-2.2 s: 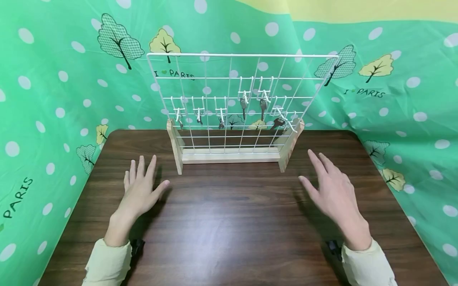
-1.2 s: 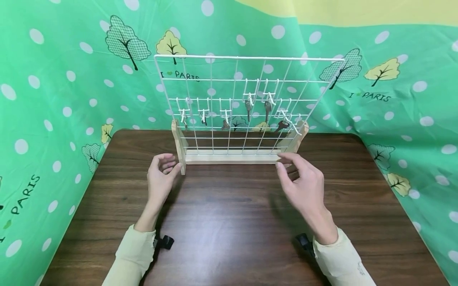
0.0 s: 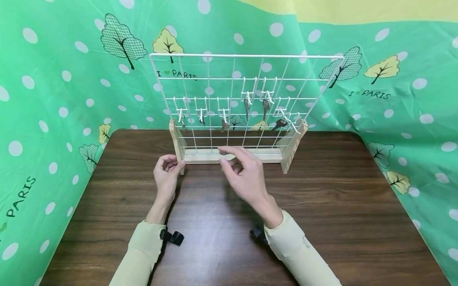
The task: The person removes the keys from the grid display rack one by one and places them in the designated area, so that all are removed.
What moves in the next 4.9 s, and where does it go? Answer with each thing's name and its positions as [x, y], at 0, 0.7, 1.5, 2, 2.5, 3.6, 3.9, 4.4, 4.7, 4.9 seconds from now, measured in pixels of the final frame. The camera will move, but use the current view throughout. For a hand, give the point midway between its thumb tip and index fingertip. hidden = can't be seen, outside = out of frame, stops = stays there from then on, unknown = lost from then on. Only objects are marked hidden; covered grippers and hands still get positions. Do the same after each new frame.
silver key on a ring: [182, 122] [182, 122] [182, 122] [182, 125] [181, 128] [185, 141] [194, 151] [197, 172] [196, 176] [196, 176]
right hand: [227, 155] [204, 141] [189, 131] [190, 129] [190, 126] [191, 135] [199, 144] [202, 163] [203, 168] [203, 169]

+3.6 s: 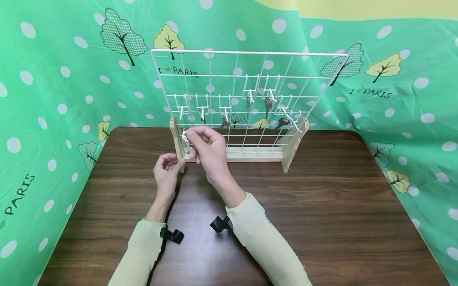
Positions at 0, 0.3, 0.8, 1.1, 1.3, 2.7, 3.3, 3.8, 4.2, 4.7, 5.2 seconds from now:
silver key on a ring: [185, 139] [194, 149] [197, 170] [196, 174] [196, 174] [193, 186] stops
right hand: [192, 133] [200, 142] [203, 161] [204, 166] [204, 168] [200, 181] [202, 181] [203, 181] [204, 180] [201, 181] [200, 184]

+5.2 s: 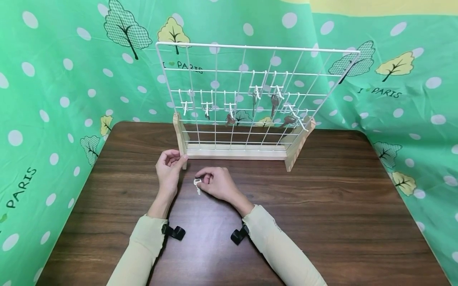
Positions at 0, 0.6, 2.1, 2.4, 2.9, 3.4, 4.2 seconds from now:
right hand: [203, 182] [202, 183] [203, 176] [205, 168] [209, 155] [212, 140] [211, 123]

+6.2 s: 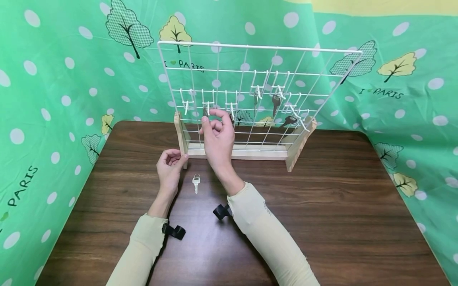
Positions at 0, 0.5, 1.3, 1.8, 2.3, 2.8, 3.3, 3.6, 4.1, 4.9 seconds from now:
silver key on a ring: [207, 114] [202, 119] [201, 123] [203, 126] [203, 128] [205, 141] [208, 155] [207, 162] [208, 172] [208, 179]
right hand: [212, 115] [210, 117] [210, 121] [212, 123] [212, 124] [214, 137] [216, 152] [214, 159] [215, 168] [215, 172]

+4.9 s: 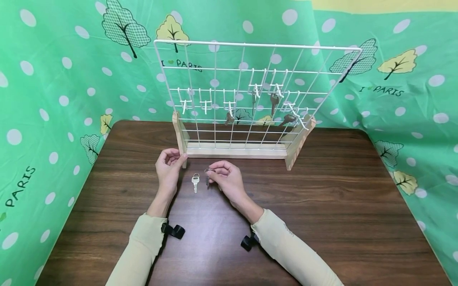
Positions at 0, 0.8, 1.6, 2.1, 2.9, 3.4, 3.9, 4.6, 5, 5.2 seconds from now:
right hand: [214, 172] [211, 180] [214, 176] [214, 179] [214, 182] [213, 181] [214, 180] [214, 177] [215, 173] [216, 170]

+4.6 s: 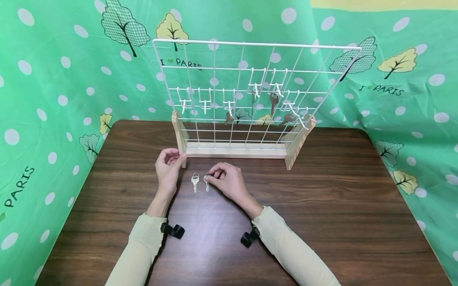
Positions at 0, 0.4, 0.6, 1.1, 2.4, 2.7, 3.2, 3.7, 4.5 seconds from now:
silver key on a ring: [229, 118] [229, 118] [229, 118] [229, 118] [229, 118] [229, 119] [227, 123] [227, 125] [227, 132]
right hand: [214, 177] [215, 172] [216, 169] [219, 160] [237, 121] [239, 117] [237, 115] [237, 117] [236, 124]

